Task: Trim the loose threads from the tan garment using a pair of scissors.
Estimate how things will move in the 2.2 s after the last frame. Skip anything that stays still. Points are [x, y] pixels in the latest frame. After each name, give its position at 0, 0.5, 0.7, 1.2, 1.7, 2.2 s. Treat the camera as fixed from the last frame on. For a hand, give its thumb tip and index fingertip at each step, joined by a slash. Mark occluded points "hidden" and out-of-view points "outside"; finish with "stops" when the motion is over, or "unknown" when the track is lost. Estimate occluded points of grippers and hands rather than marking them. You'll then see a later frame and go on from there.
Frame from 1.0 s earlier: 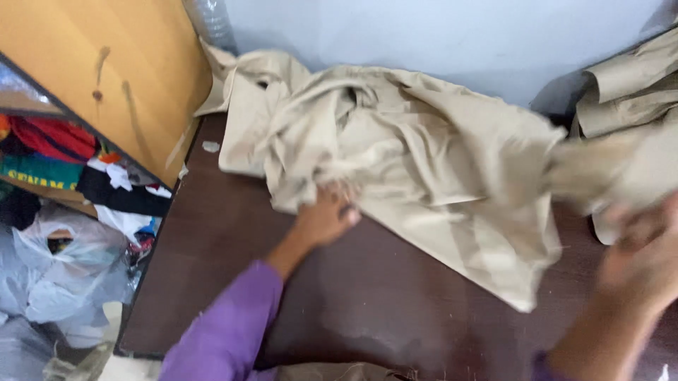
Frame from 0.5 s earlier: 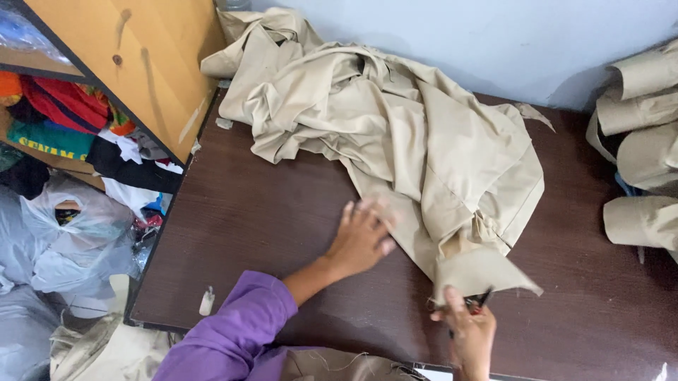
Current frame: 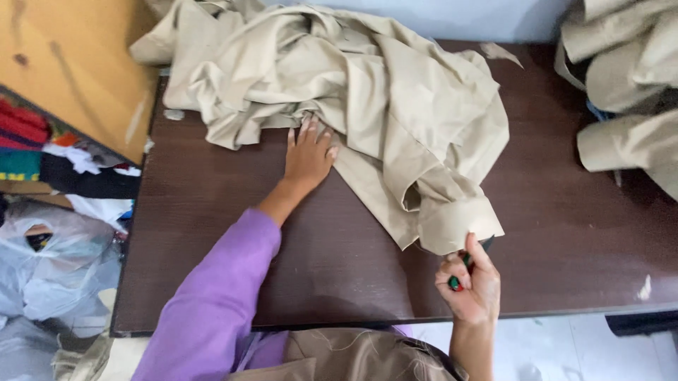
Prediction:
small thread scissors: [464, 265] [441, 285] [461, 338] [438, 280] [415, 222] [349, 179]
left hand: [334, 151]/[331, 132] [405, 227]/[405, 215] [354, 186]/[349, 180] [295, 169]/[298, 165] [270, 75]/[282, 73] [298, 70]/[308, 53]
right hand: [470, 239]/[472, 244] [426, 293]/[422, 307] [438, 346]/[442, 353] [517, 326]/[519, 330] [391, 220]/[388, 213] [324, 186]/[340, 187]

